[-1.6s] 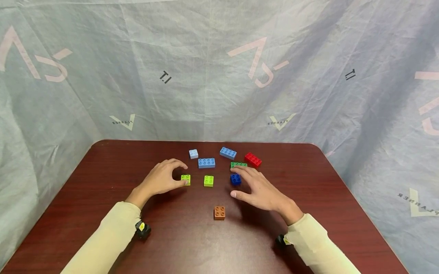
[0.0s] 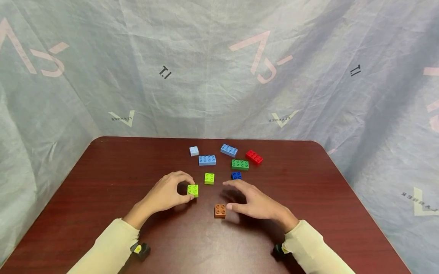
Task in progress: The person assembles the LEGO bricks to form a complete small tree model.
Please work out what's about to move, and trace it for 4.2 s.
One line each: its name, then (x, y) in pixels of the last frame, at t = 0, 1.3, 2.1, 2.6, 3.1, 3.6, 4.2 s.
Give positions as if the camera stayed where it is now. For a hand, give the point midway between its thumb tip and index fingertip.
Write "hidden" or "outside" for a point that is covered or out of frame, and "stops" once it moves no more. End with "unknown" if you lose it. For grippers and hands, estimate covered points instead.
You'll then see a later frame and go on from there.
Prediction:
lime green square brick: (193, 191) (201, 207) (210, 211) stops
orange-brown square brick: (220, 211) (220, 210) (220, 205) (216, 207) (214, 206) stops
left hand: (196, 192) (204, 208) (213, 212) stops
right hand: (227, 195) (223, 211) (223, 207) (219, 209) (218, 208) stops

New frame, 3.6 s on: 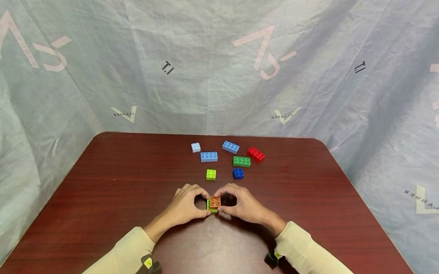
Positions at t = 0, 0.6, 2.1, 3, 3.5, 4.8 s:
right hand: (218, 204) (217, 204) (216, 205) (216, 205) (221, 196) (242, 172)

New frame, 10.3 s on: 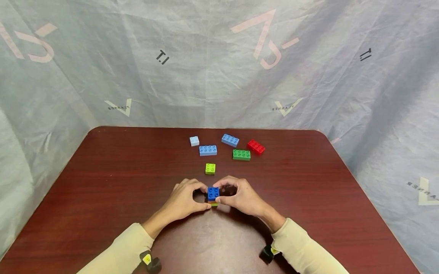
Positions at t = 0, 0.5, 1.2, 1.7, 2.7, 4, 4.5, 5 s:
light blue long brick: (208, 151) (208, 151) (208, 151) (208, 151) (208, 151) (209, 150) (204, 151) (199, 167)
left hand: (212, 200) (212, 200) (212, 200) (207, 195) (208, 151) (212, 150) (207, 152) (203, 169)

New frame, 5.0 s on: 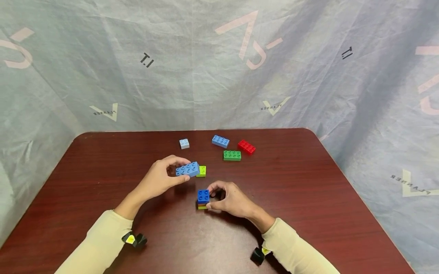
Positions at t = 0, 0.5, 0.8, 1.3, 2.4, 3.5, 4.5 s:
light blue long brick: (187, 170) (188, 190) (189, 195) stops
left hand: (192, 171) (193, 191) (195, 196) (198, 195) stops
right hand: (209, 201) (209, 201) (209, 201) (209, 201) (208, 201) (208, 201) (216, 189)

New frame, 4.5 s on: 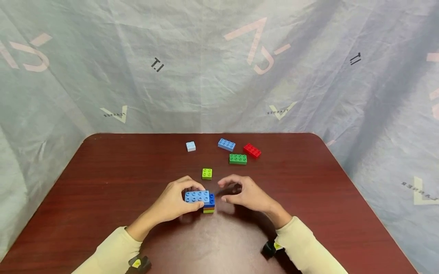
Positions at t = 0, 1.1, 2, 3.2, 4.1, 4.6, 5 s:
dark green long brick: (238, 159) (238, 159) (238, 160) (232, 179) (220, 194) stops
right hand: (223, 191) (238, 155) (239, 159) (231, 179) (219, 196) stops

